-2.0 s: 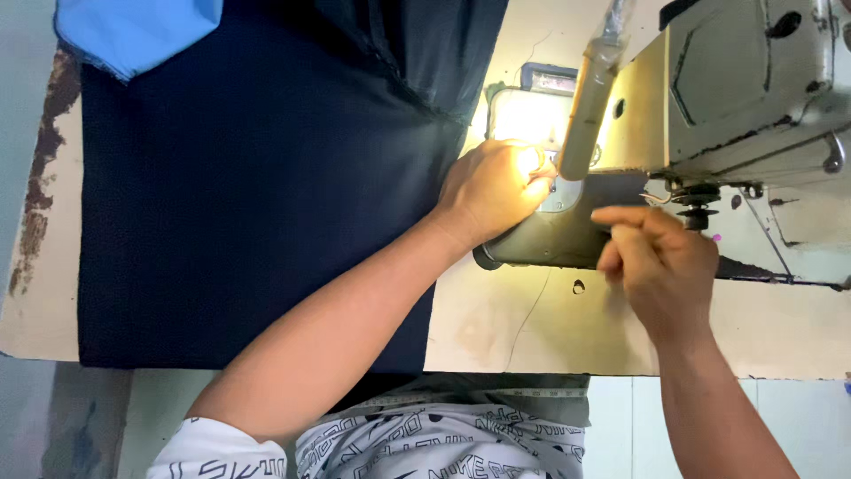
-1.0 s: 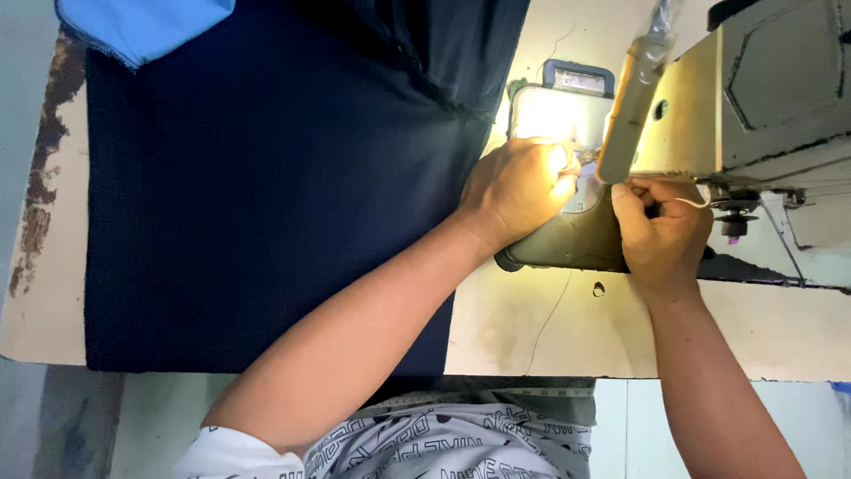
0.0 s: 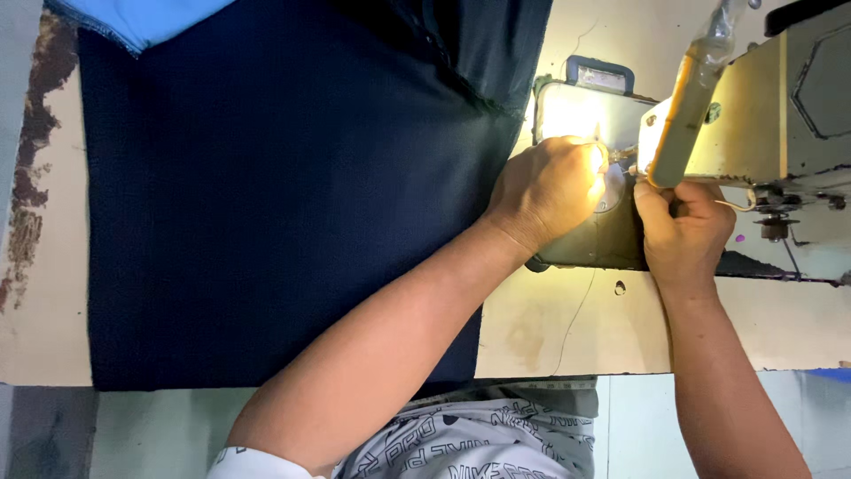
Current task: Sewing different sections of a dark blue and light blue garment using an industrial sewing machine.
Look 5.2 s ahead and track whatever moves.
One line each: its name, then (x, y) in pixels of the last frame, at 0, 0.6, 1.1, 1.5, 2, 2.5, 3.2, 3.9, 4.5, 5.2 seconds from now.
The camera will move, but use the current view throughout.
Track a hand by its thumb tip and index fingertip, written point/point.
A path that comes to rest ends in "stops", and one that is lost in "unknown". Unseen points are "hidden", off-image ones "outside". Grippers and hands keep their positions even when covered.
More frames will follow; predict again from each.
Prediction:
navy trousers with light blue pocket lining: (303, 160) (303, 160) (303, 160) (303, 160) (303, 160) (303, 160) (303, 160) (303, 160) (333, 146) (416, 143)
left hand: (598, 170)/(584, 180) (592, 175)/(586, 185) (588, 175)/(582, 185) (588, 174)/(581, 184) (587, 173)/(583, 185) (595, 176)/(590, 179) (591, 175)/(586, 183) (580, 149)/(584, 142) (479, 33)/(503, 23) (604, 163)/(604, 92)
right hand: (644, 187)/(668, 226) (645, 192)/(632, 174) (644, 194)/(633, 187) (644, 193)/(633, 185) (634, 190)/(631, 179) (618, 182)/(618, 175) (628, 183)/(617, 189) (718, 171)/(716, 161) (569, 335)/(569, 264) (601, 418)/(571, 422)

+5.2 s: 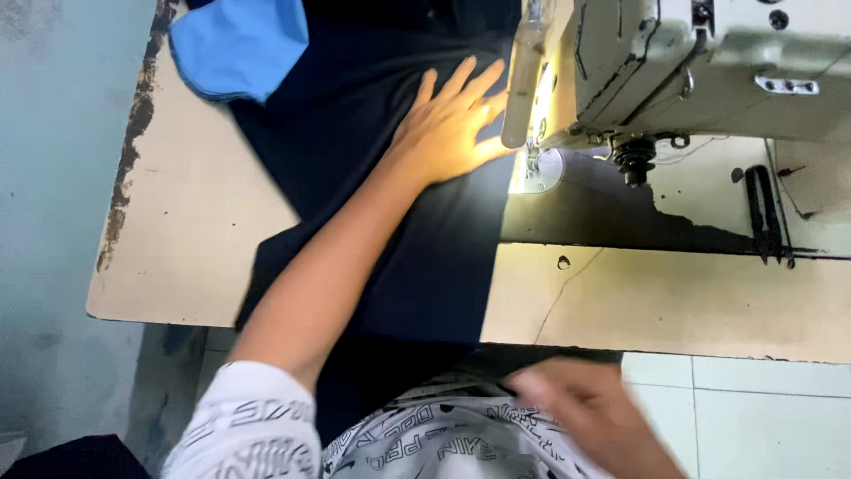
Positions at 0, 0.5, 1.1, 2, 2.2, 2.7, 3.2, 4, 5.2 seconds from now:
navy trousers with light blue pocket lining: (386, 153) (407, 172) (384, 144) (397, 201) (380, 202) (376, 184) (389, 170) (387, 184) (417, 207)
left hand: (518, 145)/(517, 87) (513, 93)/(519, 46) (477, 212)/(485, 159) (495, 365)/(491, 359) (491, 392)/(496, 351) (511, 386)/(493, 380) (495, 393)/(472, 395) (495, 405)/(475, 407) (470, 114)/(451, 126)
right hand: (529, 381)/(511, 389) (525, 401)/(533, 364) (497, 374)/(492, 377) (503, 370)/(498, 369) (489, 378)/(493, 389) (502, 380)/(496, 376) (500, 379)/(493, 376) (507, 378)/(505, 390) (552, 349)/(553, 341)

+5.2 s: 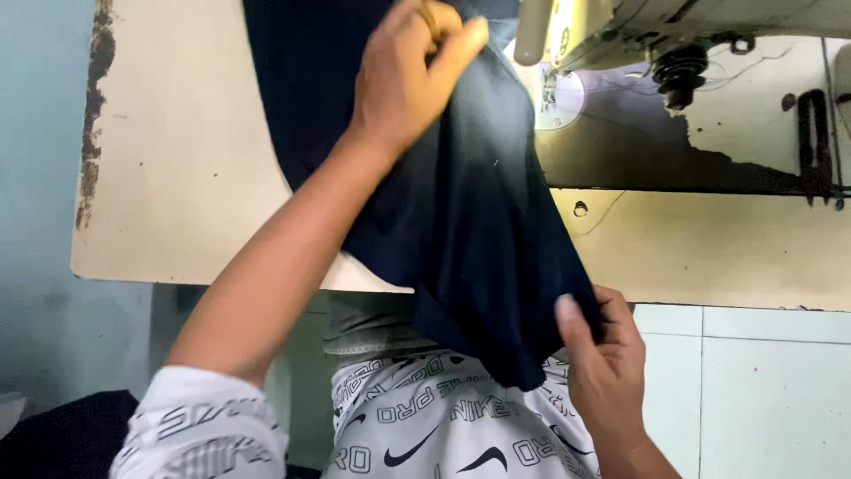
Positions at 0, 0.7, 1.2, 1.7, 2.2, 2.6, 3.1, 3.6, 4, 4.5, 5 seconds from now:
navy trousers with light blue pocket lining: (419, 153) (421, 149) (410, 146) (416, 164) (405, 159) (412, 155) (397, 143) (358, 166) (342, 165) (360, 188) (361, 203)
left hand: (478, 32)/(454, 49) (479, 251)/(491, 249) (512, 306)/(487, 310) (489, 332)/(496, 317) (484, 315)/(472, 322) (472, 308)/(482, 306) (459, 325)/(470, 325) unknown
right hand: (568, 303)/(568, 295) (542, 350)/(531, 346) (502, 340)/(536, 364) (539, 300)/(524, 314) (508, 327)/(507, 312) (494, 325)/(508, 313) (502, 342)/(496, 328) (447, 142)/(435, 110) (383, 428)/(373, 429) (531, 402)/(518, 407) (530, 234)/(542, 181)

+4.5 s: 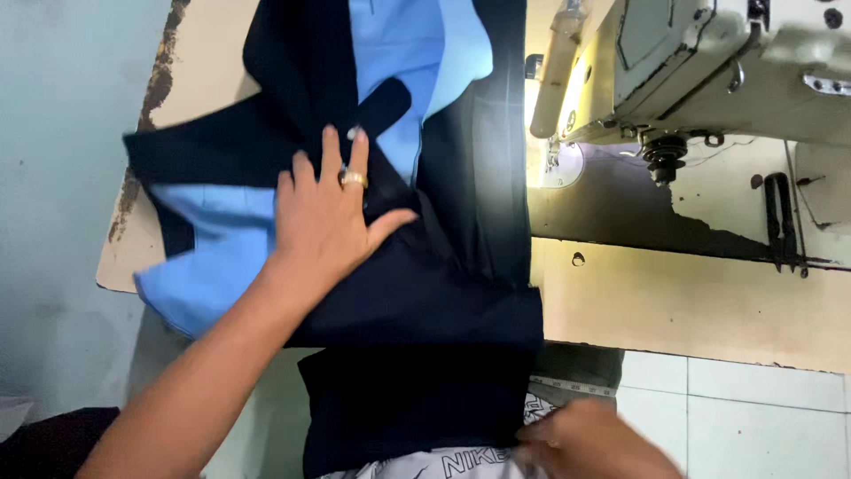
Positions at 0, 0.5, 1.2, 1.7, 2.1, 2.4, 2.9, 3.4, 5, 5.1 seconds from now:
navy trousers with light blue pocket lining: (386, 226) (385, 239) (383, 231) (382, 209) (380, 213) (386, 200) (393, 176) (414, 207) (374, 204) (377, 204)
left hand: (413, 212)/(359, 132) (517, 250)/(494, 253) (514, 208)/(487, 208) (497, 180)/(528, 151) (482, 164)/(492, 148) (434, 79)/(448, 77) (551, 376)/(615, 309) (302, 97)/(286, 84) (333, 164)/(334, 175) (340, 167)/(336, 173)
right hand: (531, 441)/(518, 446) (535, 279)/(547, 232) (554, 194)/(560, 179) (557, 241)/(555, 246) (553, 304)/(547, 301) (584, 375)/(558, 350) (586, 367)/(596, 367) (623, 265)/(624, 263) (757, 330)/(736, 316) (757, 330)/(736, 316)

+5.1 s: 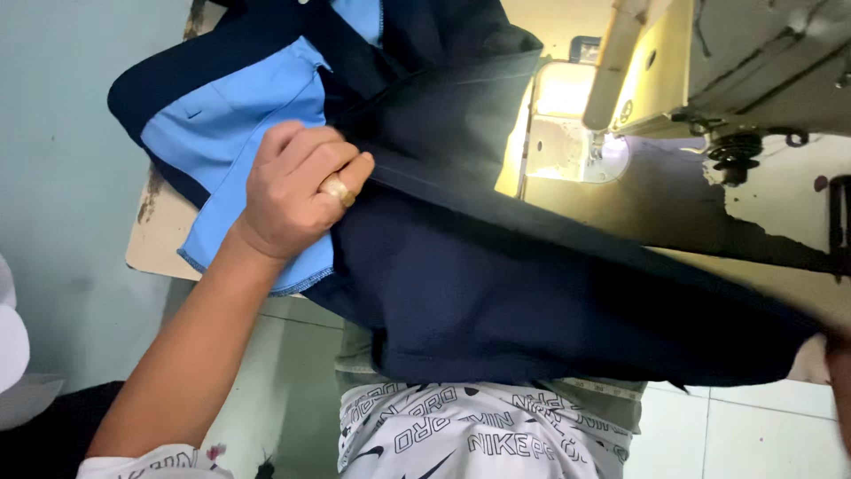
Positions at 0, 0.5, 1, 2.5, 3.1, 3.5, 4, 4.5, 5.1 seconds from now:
navy trousers with light blue pocket lining: (403, 193) (375, 182) (390, 191) (230, 88) (460, 176) (462, 178) stops
left hand: (372, 154)/(368, 161) (585, 478)/(610, 470) (513, 162)/(501, 159) unknown
right hand: (800, 344)/(776, 328) (554, 299)/(567, 237) (547, 297)/(548, 282) (396, 126)/(400, 133) (647, 210)/(659, 197) (602, 179)/(604, 164) (590, 197)/(595, 178) (605, 189)/(598, 198) (582, 228)/(591, 222)

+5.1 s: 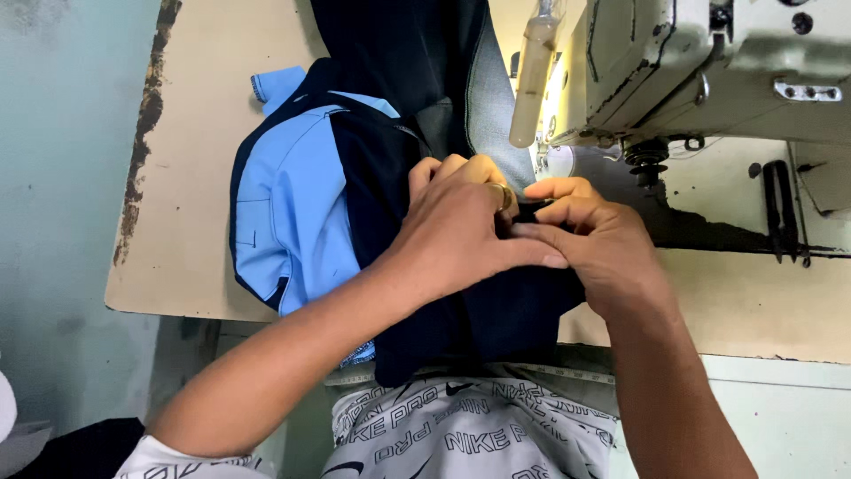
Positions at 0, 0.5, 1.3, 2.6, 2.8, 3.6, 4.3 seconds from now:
navy trousers with light blue pocket lining: (406, 206) (405, 212) (410, 214) (374, 159) (378, 159) (383, 163) (385, 164)
left hand: (549, 262)/(503, 236) (515, 240)/(493, 220) (549, 296)/(498, 242) (515, 224)/(487, 216) (498, 209)/(482, 206) (493, 206)/(463, 212) (488, 206)/(490, 194)
right hand: (523, 235)/(532, 229) (535, 240)/(547, 234) (537, 238)/(535, 234) (516, 189)/(520, 194) (511, 193)/(517, 199) (520, 202)/(533, 204) (520, 199)/(527, 204)

